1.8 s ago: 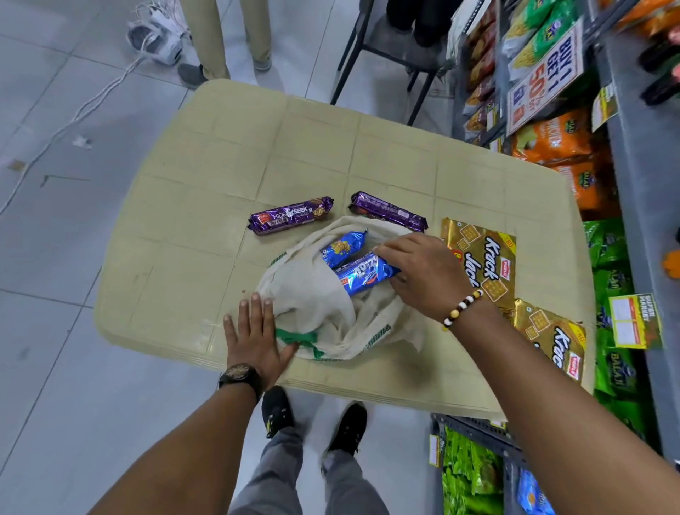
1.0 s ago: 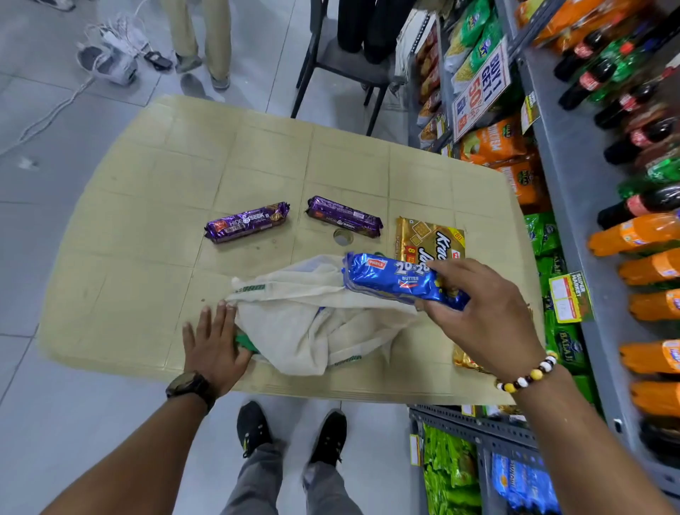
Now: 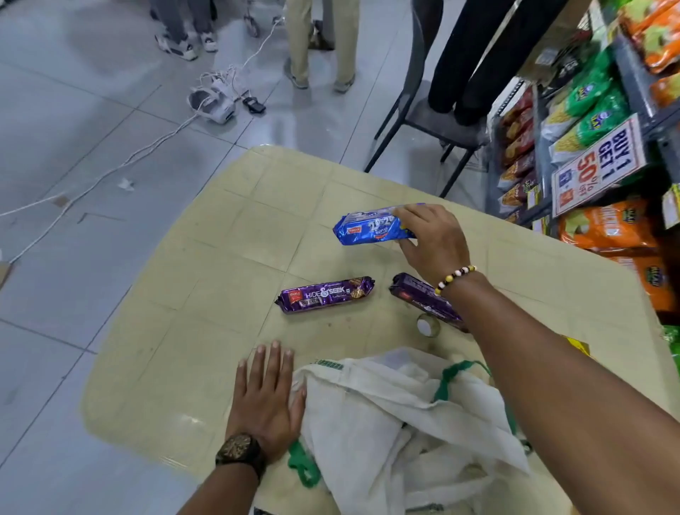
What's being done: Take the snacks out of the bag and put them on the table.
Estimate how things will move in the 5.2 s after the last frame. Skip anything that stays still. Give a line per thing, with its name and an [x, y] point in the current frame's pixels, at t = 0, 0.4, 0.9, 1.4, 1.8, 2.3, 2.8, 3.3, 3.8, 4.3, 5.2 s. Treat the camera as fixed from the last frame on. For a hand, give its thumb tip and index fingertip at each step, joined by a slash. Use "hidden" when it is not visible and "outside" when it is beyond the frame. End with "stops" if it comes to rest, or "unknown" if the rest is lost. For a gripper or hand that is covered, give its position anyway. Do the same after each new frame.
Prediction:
blue 20-20 cookie pack: [377, 226] [355, 235] [364, 247] stops
blue 20-20 cookie pack: [450, 445] [450, 445] [450, 445] [450, 445] [450, 445] [450, 445] [450, 445] [450, 445] [413, 425] [418, 426] [628, 325]
white cloth bag with green handles: [402, 430] [402, 430] [402, 430] [402, 430] [384, 424] [387, 416] [364, 406] [365, 402] [357, 407] stops
left hand: [296, 388]/[283, 360] [296, 393]/[284, 358] [296, 389]/[283, 355] [296, 385]/[284, 350] [388, 478]/[346, 424] [318, 443]/[323, 441] [312, 429]/[316, 371] [344, 401]/[346, 377] [338, 397]/[358, 396] [341, 390]/[364, 402] [576, 281]/[553, 315]
right hand: [402, 240]/[398, 215] [384, 255]/[377, 234] [412, 286]/[405, 272] [493, 446]/[481, 412] [437, 434]/[430, 382] [462, 343]/[446, 335] [432, 374]/[421, 313] [441, 388]/[432, 348] [414, 376]/[401, 381] [410, 372]/[399, 396] [652, 343]/[605, 337]

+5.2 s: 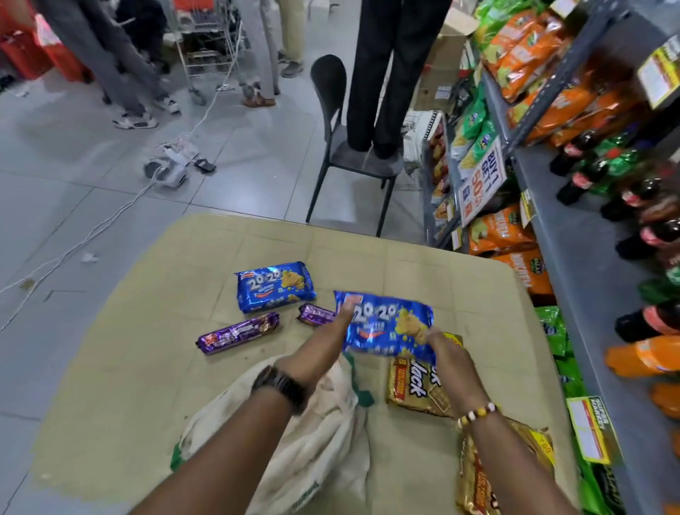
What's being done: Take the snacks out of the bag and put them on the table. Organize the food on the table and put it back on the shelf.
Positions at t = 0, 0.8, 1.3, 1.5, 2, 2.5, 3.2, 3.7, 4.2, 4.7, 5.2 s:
blue 20-20 cookie pack: [385, 325] [405, 288] stops
gold Krack Jack biscuit pack: [504, 467] [504, 467] [504, 467] [504, 467] [504, 467] [514, 476] [526, 508] [456, 401] [439, 367] [435, 368] [433, 365]
left hand: [356, 300]/[372, 323] [387, 272]/[387, 289] [343, 340]/[333, 336] [323, 394]/[325, 381] [449, 457]/[427, 438] [496, 452]/[489, 461] [503, 486]/[512, 505] [424, 378]/[432, 401] [414, 332]/[418, 358] [397, 333]/[386, 342] [317, 292]/[318, 297]
right hand: [423, 332]/[404, 333] [430, 292]/[427, 304] [451, 389]/[451, 368] [456, 450]/[457, 425] outside [546, 496]/[556, 492] outside [496, 421]/[485, 416] [471, 379]/[462, 378] [457, 360]/[464, 344] [371, 330]/[376, 329]

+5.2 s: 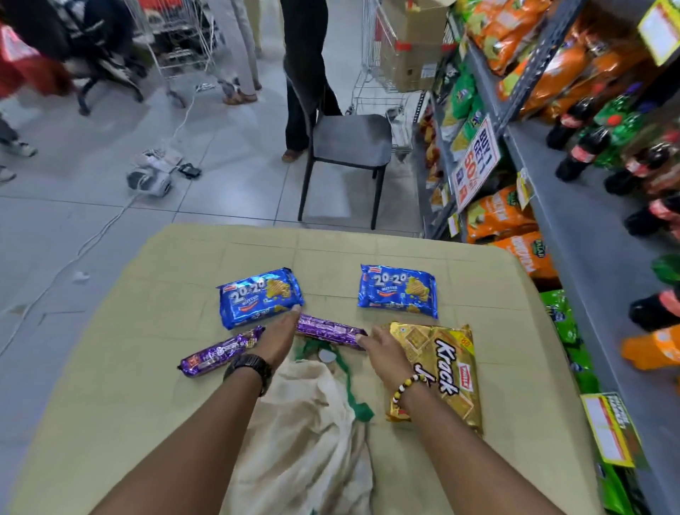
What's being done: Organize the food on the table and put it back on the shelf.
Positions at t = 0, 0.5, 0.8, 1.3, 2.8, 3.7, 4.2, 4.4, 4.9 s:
blue 20-20 cookie pack: [397, 290] [397, 290] [397, 290] [397, 290] [396, 290] [344, 271] [263, 282] [256, 285] [256, 289]
purple Hide & Seek biscuit pack: [329, 331] [328, 329] [316, 332] [233, 343] [226, 339] stops
left hand: [299, 304]/[303, 308] [301, 300]/[308, 314] [270, 306]/[285, 333] [174, 343]/[198, 350] [341, 270]/[329, 273] [314, 247]/[328, 267] [222, 265]/[240, 282] [214, 270]/[235, 289] [210, 275]/[229, 293]
right hand: [362, 340]/[369, 336] [351, 329]/[348, 340] [353, 328]/[346, 340] [278, 332]/[274, 335] [421, 275]/[428, 279] [366, 259]/[369, 267] [284, 262]/[289, 266] [273, 265]/[281, 267] [274, 274]/[282, 273]

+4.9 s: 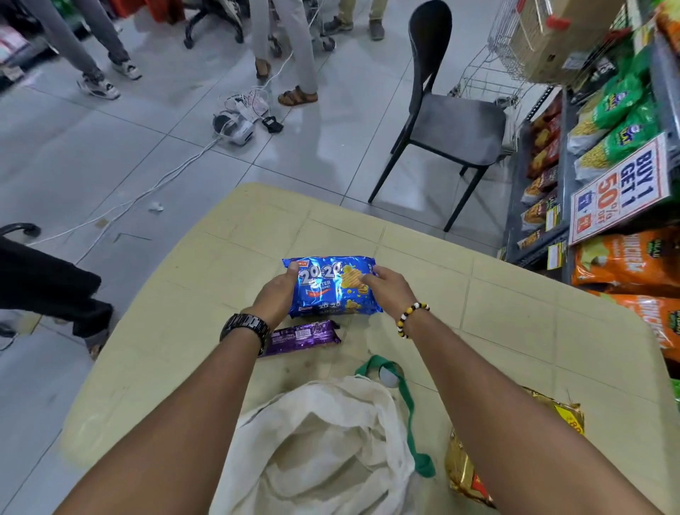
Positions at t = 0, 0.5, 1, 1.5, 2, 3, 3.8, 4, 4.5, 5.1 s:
purple Hide & Seek biscuit pack: hidden hidden [284, 347] [285, 351] [341, 371] outside hidden hidden hidden hidden
purple Hide & Seek biscuit pack: [300, 338] [300, 338] [277, 335] [279, 337] [344, 358] hidden hidden hidden hidden hidden
left hand: [293, 259]/[305, 281] [220, 327]/[224, 338] [233, 331]/[250, 339] [234, 332]/[255, 344] [290, 340]/[307, 358] unknown
right hand: [360, 275]/[365, 274] [344, 325]/[341, 324] [317, 312]/[321, 329] [314, 319]/[314, 335] [384, 356]/[375, 375] unknown

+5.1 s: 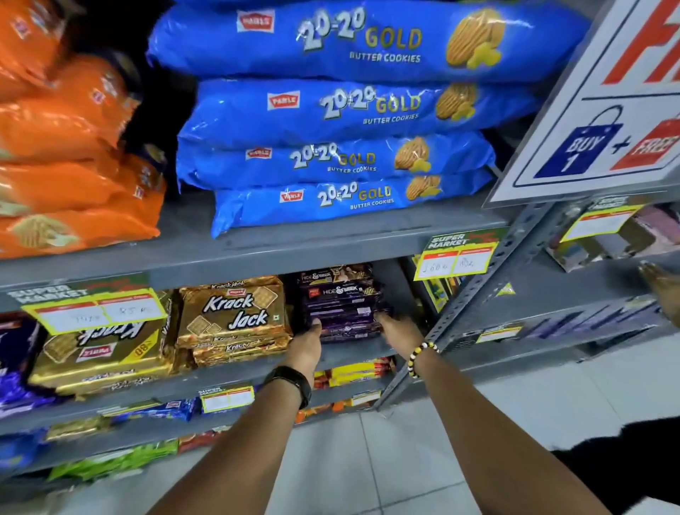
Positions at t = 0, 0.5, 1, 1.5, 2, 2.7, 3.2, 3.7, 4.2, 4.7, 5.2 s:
gold Krack Jack biscuit pack: outside outside outside outside outside outside outside outside outside outside [13, 479]
left hand: [317, 315]/[313, 330] [314, 314]/[313, 327] [322, 331]/[311, 337] [126, 453]/[147, 444] outside unknown
right hand: [375, 314]/[390, 335] [372, 301]/[384, 326] [382, 317]/[401, 312] [254, 403]/[275, 390] outside outside outside outside outside outside outside

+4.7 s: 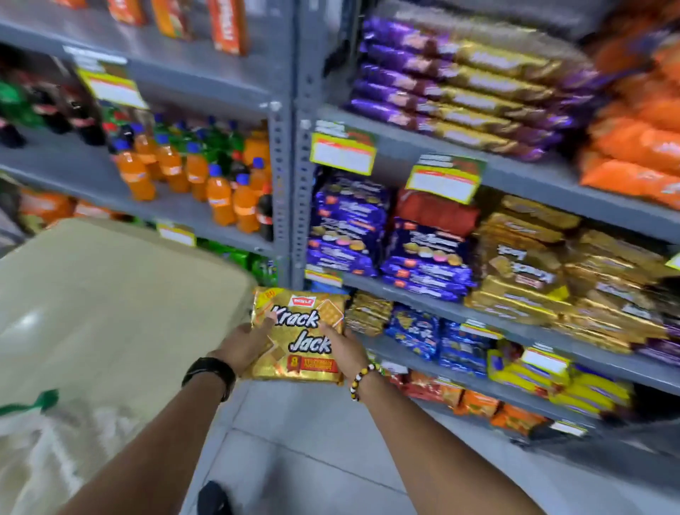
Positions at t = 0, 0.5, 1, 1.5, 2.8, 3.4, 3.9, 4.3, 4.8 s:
gold Krack Jack biscuit pack: [296, 376] [519, 392] [559, 293] [548, 273] hidden hidden hidden hidden hidden
gold Krack Jack biscuit pack: [299, 333] [524, 343] [569, 259] [562, 248] hidden hidden hidden hidden hidden
left hand: [275, 309]/[267, 338] [520, 320]/[480, 342] [558, 242]/[517, 257] [541, 228]/[515, 242] [136, 334]/[111, 332] outside outside outside outside
right hand: [317, 321]/[320, 328] [567, 339]/[551, 347] [612, 251]/[592, 281] [591, 240]/[590, 242] [255, 294]/[256, 275] outside outside outside outside

